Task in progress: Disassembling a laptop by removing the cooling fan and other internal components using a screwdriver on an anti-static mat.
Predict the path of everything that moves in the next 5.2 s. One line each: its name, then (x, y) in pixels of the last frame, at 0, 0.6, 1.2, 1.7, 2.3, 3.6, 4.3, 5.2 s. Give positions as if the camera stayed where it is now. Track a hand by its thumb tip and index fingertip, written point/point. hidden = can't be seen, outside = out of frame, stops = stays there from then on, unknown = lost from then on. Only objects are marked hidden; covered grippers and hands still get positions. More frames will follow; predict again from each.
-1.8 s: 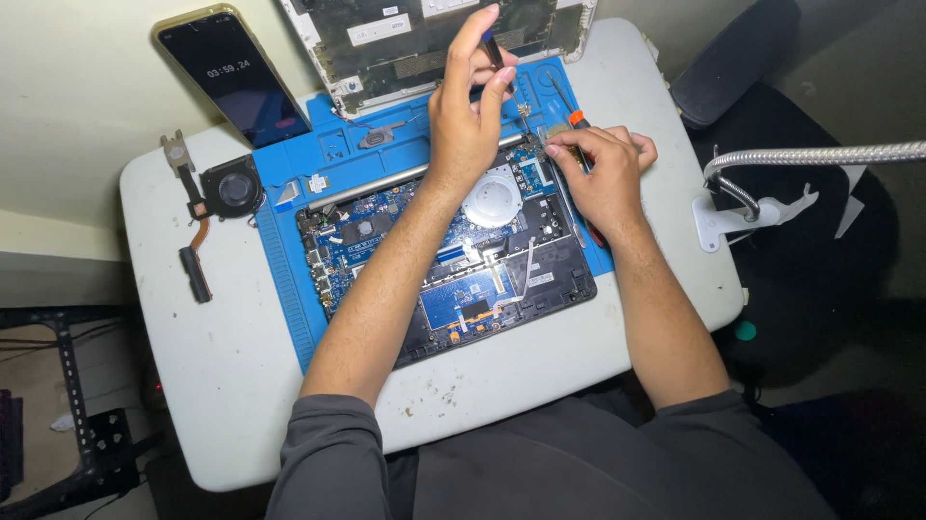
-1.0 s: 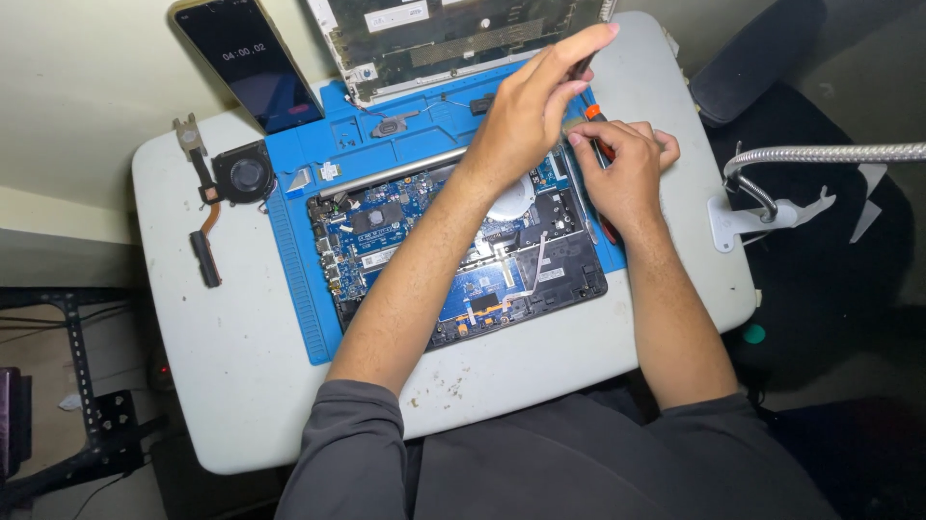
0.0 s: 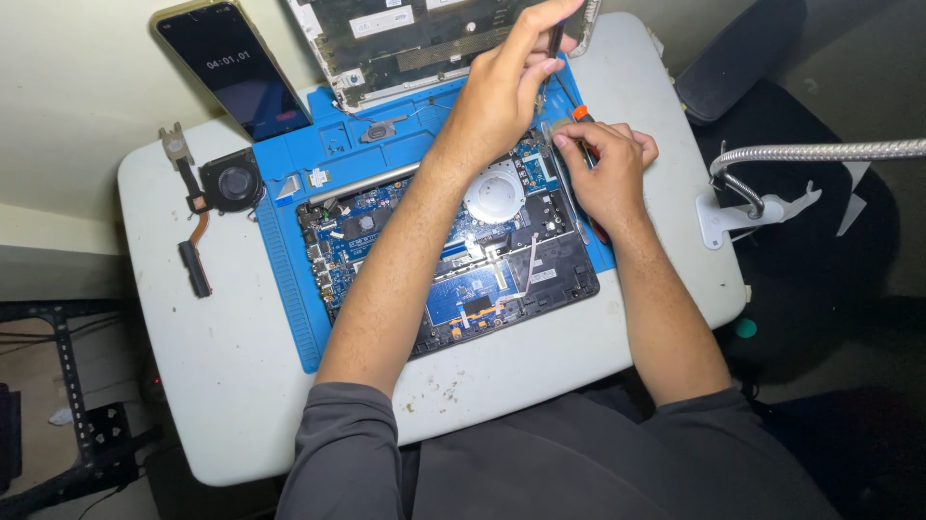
black precision screwdriver with blue cap: (551, 55) (555, 55) (549, 57) (551, 55) (541, 64) (494, 63) (266, 164) (170, 219)
left hand: (548, 60)/(571, 2) (552, 63)/(573, 7) (570, 67)/(574, 4) (566, 60)/outside (573, 68)/(564, 1) (511, 53)/outside (271, 151)/(179, 138) (148, 212)/(82, 224)
right hand: (557, 138)/(554, 139) (554, 142)/(556, 140) (550, 144)/(551, 136) (544, 147)/(553, 135) (544, 149)/(554, 134) (539, 153)/(552, 135) (497, 170)/(505, 165) (333, 123)/(323, 120)

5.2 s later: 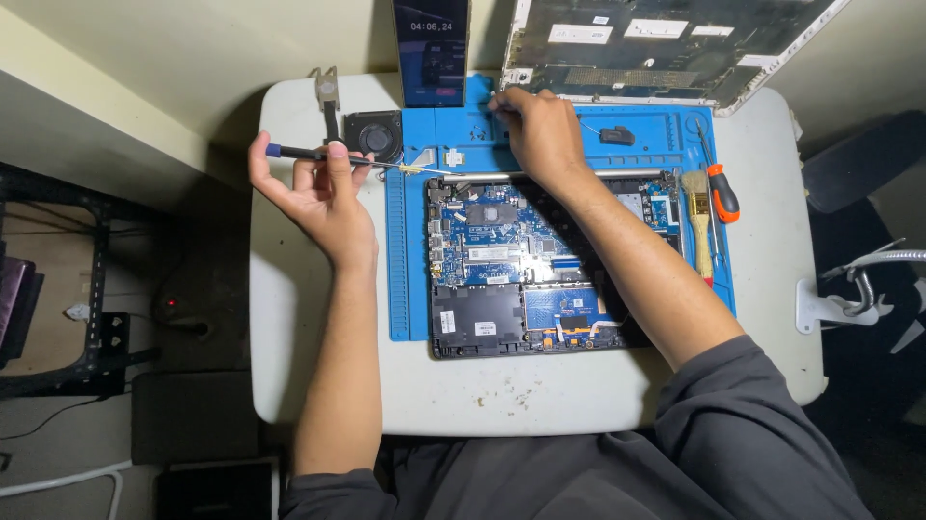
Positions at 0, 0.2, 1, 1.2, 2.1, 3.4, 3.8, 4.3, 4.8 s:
black precision screwdriver with blue cap: (347, 159) (348, 158) (354, 159) (358, 157) (560, 123) (771, 124) stops
left hand: (334, 147)/(271, 140) (334, 144)/(269, 138) (339, 146)/(276, 136) (339, 146)/(277, 136) (560, 108)/(511, 58) (755, 134)/(825, 95) (763, 131)/(834, 85) (758, 127)/(820, 80) (757, 130)/(824, 82)
right hand: (495, 112)/(487, 107) (484, 121)/(480, 119) (502, 120)/(486, 119) (488, 114)/(487, 120) (714, 189)/(715, 177) (733, 184)/(729, 179) (715, 189)/(724, 189) (692, 193)/(705, 192) (694, 184)/(713, 157)

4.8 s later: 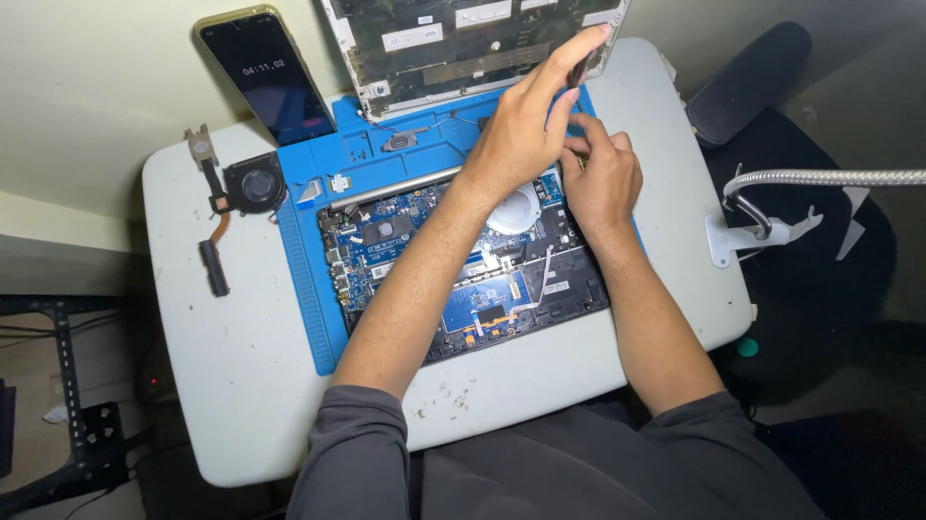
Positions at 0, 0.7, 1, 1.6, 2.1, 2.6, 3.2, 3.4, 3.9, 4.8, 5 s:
black precision screwdriver with blue cap: (574, 78) (521, 75) (350, 130) (220, 213) (216, 215) (227, 215) (234, 217) (240, 218) (246, 215) (252, 220) (250, 221)
wooden brush with red tip: (577, 183) (577, 183) (577, 183) (577, 183) (577, 183) (577, 183) (591, 185) (584, 169) (569, 119) (572, 127) (572, 127)
left hand: (573, 91)/(598, 34) (537, 68)/(501, 2) (352, 114)/(263, 68) (211, 201)/(129, 194) (209, 200)/(122, 193) (216, 200)/(130, 194) (220, 202)/(133, 197) (226, 203)/(143, 195) (234, 202)/(152, 193) stops
right hand: (564, 151)/(571, 121) (554, 148)/(579, 140) (523, 195)/(517, 183) (454, 249)/(435, 239) (447, 264)/(434, 247) (628, 226)/(626, 218) (612, 253)/(617, 231) (606, 232)/(607, 214) (593, 185)/(591, 168) (628, 226)/(632, 222) (643, 212)/(642, 206)

